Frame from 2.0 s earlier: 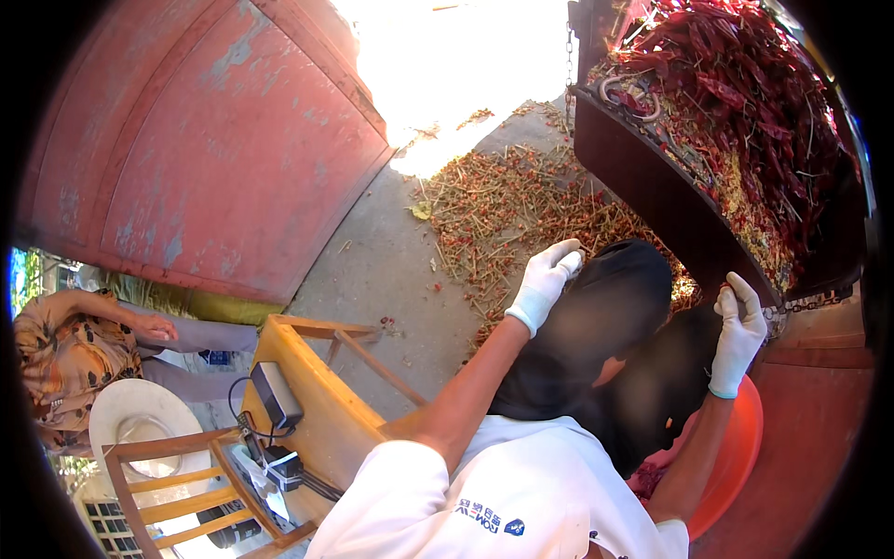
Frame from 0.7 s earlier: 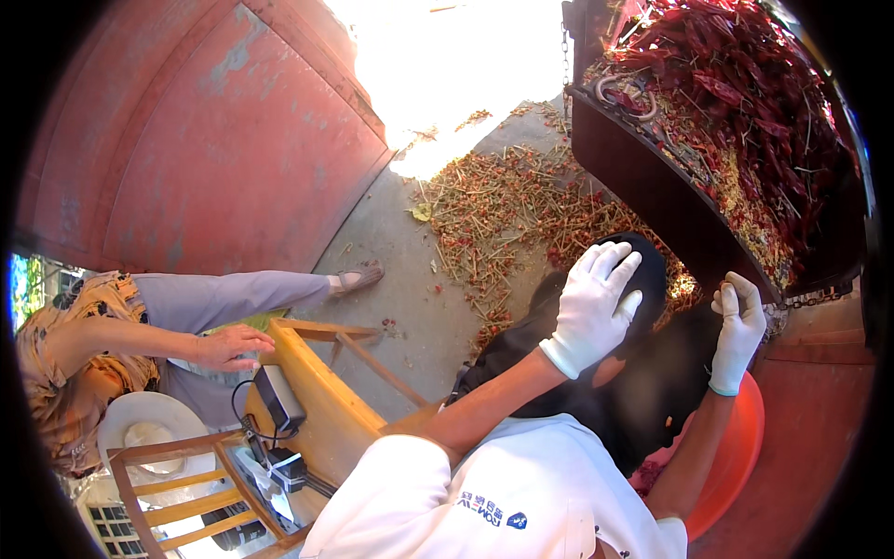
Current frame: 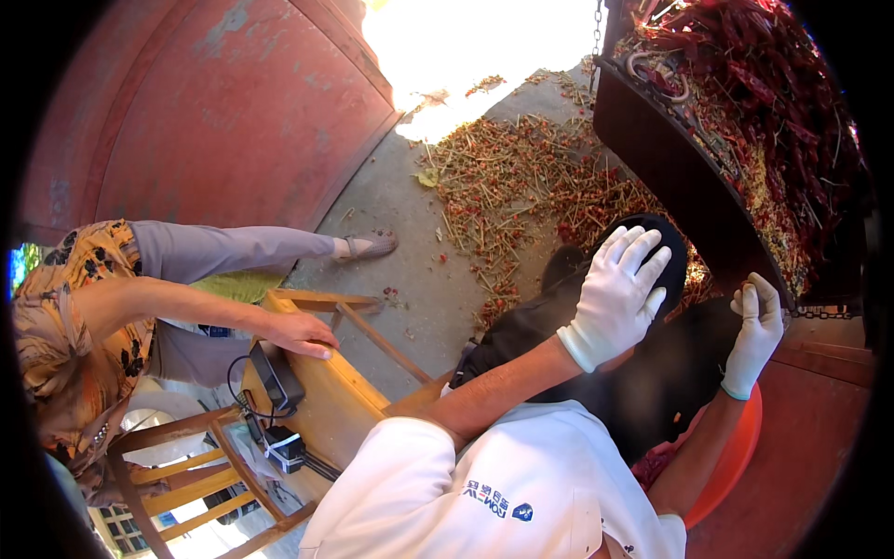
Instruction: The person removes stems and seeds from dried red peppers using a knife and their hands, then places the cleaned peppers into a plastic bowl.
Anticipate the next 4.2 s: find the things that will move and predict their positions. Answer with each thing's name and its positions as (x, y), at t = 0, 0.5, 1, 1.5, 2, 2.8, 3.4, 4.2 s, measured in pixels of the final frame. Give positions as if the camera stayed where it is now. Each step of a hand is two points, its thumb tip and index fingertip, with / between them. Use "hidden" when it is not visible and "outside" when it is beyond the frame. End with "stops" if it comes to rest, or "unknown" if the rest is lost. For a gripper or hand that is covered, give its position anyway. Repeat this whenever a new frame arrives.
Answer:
left hand: (657, 293)/(667, 252) (658, 293)/(669, 253) (656, 292)/(667, 252) (653, 284)/(660, 241) (636, 265)/(638, 222) (728, 291)/(743, 272) (780, 319)/(788, 310) (765, 258)/(762, 257)
right hand: (750, 287)/(751, 275) (750, 287)/(751, 277) (749, 288)/(748, 278) (750, 289)/(750, 279) (754, 293)/(754, 282) (751, 329)/(750, 316) (779, 330)/(786, 322) (786, 323)/(788, 317)

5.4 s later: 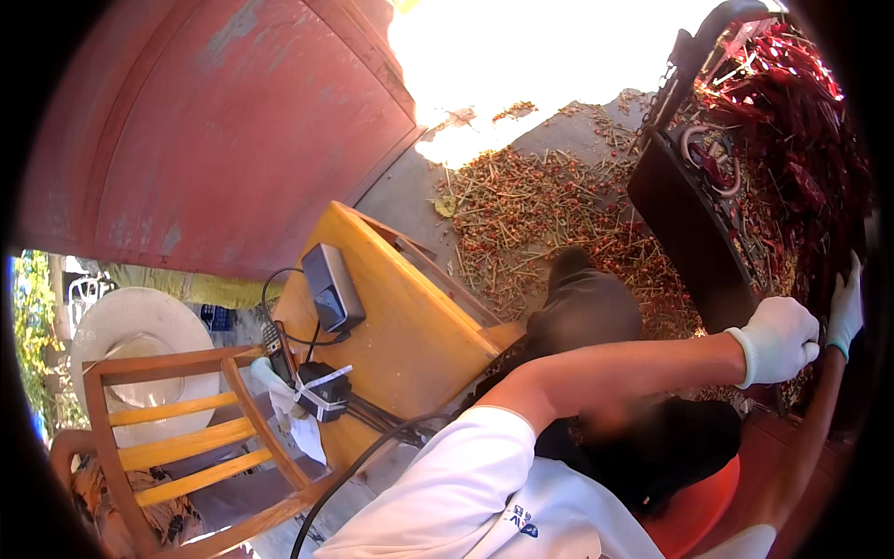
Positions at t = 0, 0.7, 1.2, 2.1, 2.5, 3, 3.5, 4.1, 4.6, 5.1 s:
dried red pepper: hidden hidden hidden (818, 351) (802, 355) (779, 353) (752, 392) (672, 482) hidden hidden
left hand: (808, 349)/(800, 347) (811, 342)/(804, 326) (809, 346)/(804, 334) (810, 344)/(817, 328) (800, 344)/(796, 330) (786, 339)/(779, 336) (786, 267)/(782, 284) (766, 337)/(765, 323) (750, 328)/(752, 312) (771, 311)/(796, 293)

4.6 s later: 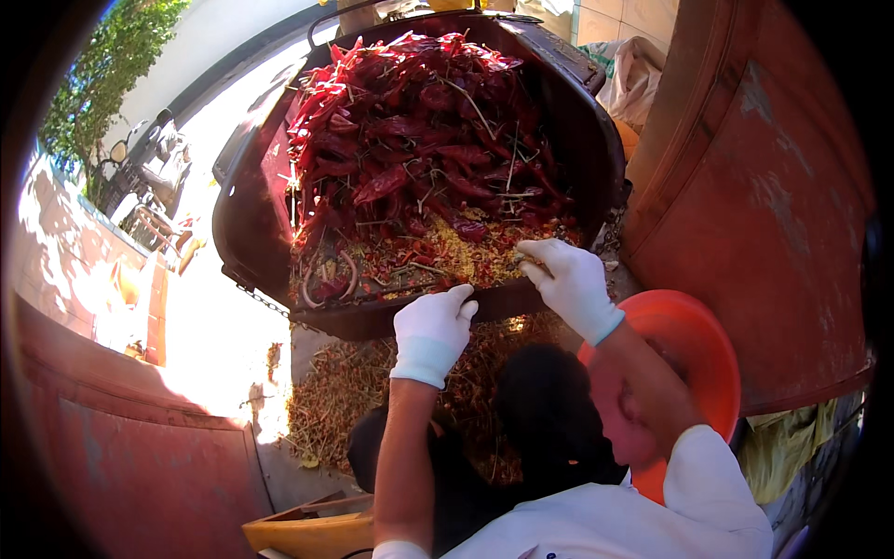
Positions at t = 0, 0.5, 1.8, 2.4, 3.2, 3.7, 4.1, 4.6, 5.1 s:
dried red pepper: (469, 229) hidden (558, 343) (509, 313) (486, 335) (481, 329) (481, 336) (477, 359) (478, 360)
dried red pepper: hidden hidden hidden hidden hidden (524, 234) (507, 242) (486, 313) (486, 310)
left hand: (471, 304)/(465, 291) (448, 289)/(441, 255) (562, 352)/(556, 339) (509, 295)/(520, 296) (481, 281)/(492, 271) (480, 274)/(485, 260) (471, 267)/(484, 263) (491, 287)/(489, 268) (506, 310)/(501, 268)
right hand: (526, 268)/(528, 250) (468, 240)/(481, 234) (573, 328)/(570, 320) (613, 367)/(617, 358) (534, 205)/(532, 187) (533, 209)/(526, 202) (533, 258)/(528, 246) (520, 336)/(503, 324) (511, 306)/(510, 289)

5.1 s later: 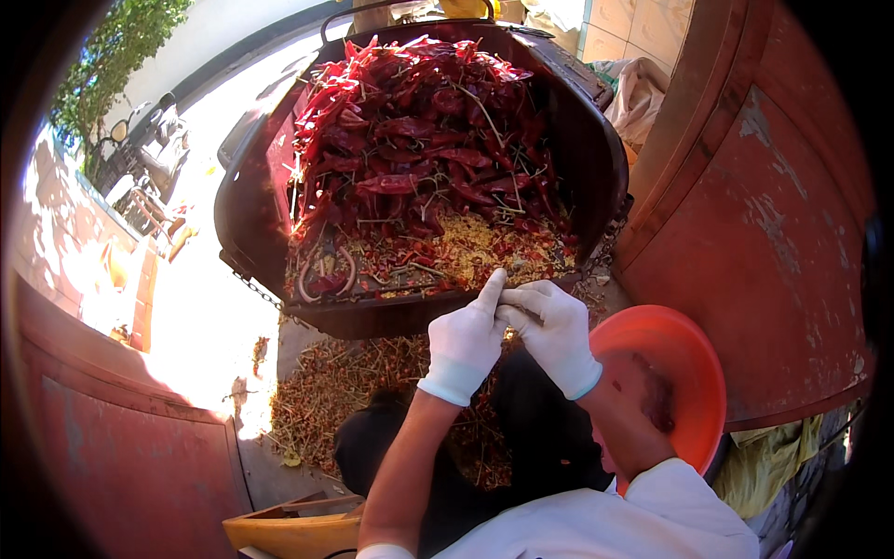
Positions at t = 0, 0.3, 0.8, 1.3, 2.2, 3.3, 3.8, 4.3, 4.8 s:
dried red pepper: (474, 363) (474, 363) (476, 364) (465, 344) hidden hidden hidden hidden hidden
dried red pepper: hidden hidden hidden hidden (489, 281) hidden hidden (536, 291) (412, 319)
left hand: (502, 316)/(499, 274) (510, 314)/(503, 299) (487, 294)/(496, 279) (462, 281)/(472, 273) (501, 294)/(481, 256) (540, 284)/(532, 277) (554, 285)/(552, 281) (525, 301)/(525, 290) (384, 265)/(414, 267)
right hand: (508, 311)/(508, 294) (513, 303)/(514, 291) (547, 296)/(536, 293) (524, 225)/(526, 212) (525, 266)/(523, 261) (562, 250)/(551, 240) (579, 241)/(570, 226) (555, 266)/(535, 261) (559, 288)/(553, 274)

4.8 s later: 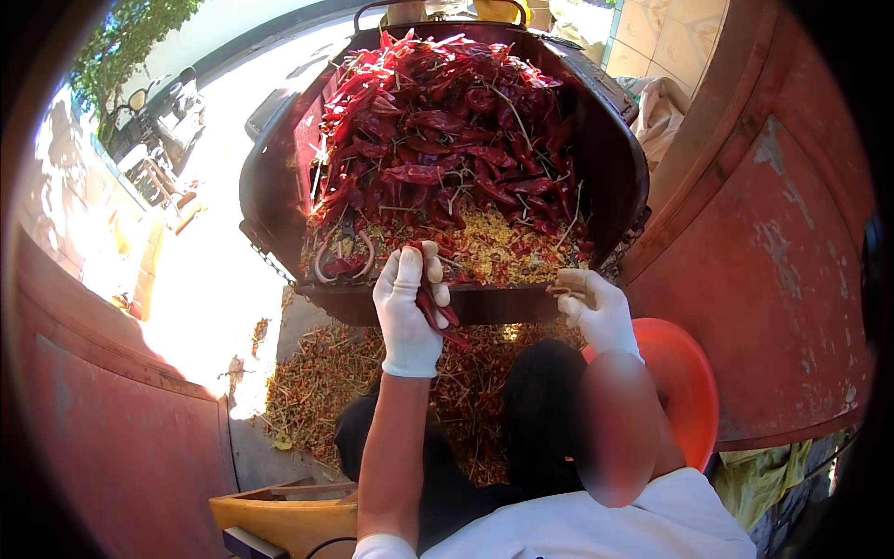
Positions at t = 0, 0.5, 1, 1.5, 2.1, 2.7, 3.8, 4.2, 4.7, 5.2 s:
dried red pepper: (432, 305) (456, 318) hidden hidden hidden hidden hidden hidden hidden hidden
dried red pepper: (531, 187) (531, 187) (504, 184) (528, 185) (537, 174) (506, 271) (487, 304) (505, 343) (561, 335) hidden
long pale pepper stem: hidden hidden hidden hidden (534, 205) (520, 306) (496, 339) (520, 337) (602, 339) (656, 376)
left hand: (409, 250)/(437, 254) (429, 252)/(436, 293) (464, 256)/(469, 257) (477, 261)/(476, 257) (482, 262)/(475, 243) (514, 281)/(506, 240) (485, 283)/(493, 298) (520, 311)/(512, 336) (548, 305)/(555, 326) (636, 356)/(636, 341)
right hand: (571, 289)/(566, 276) (522, 223)/(525, 213) (535, 188)/(541, 187) (554, 179)/(552, 172) (563, 171)/(564, 166) (535, 266)/(529, 253) (508, 294)/(499, 269) (531, 310)/(521, 302) (644, 314)/(630, 310) (711, 353)/(698, 344)

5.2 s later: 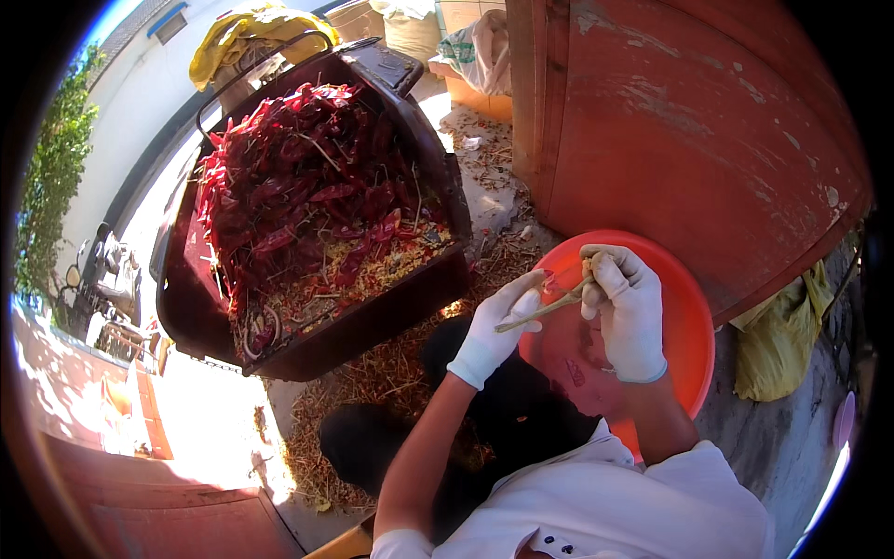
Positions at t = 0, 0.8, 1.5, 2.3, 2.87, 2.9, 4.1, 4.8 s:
dried red pepper: hidden hidden (359, 274) (381, 299) (412, 274) (419, 279) (598, 361) hidden
left hand: (532, 294)/(536, 277) (293, 288)/(306, 276) (352, 291)/(340, 274) (352, 293)/(348, 286) (361, 269)/(372, 267) (361, 269)/(373, 267) (351, 300)/(349, 296) (361, 298)/(360, 290)
right hand: (600, 255)/(582, 253) (361, 271)/(341, 261) (365, 284)/(361, 272) (371, 314)/(372, 313) (401, 295)/(402, 303) (407, 300)/(403, 305) (549, 297)/(548, 280) (400, 221)/(391, 214)

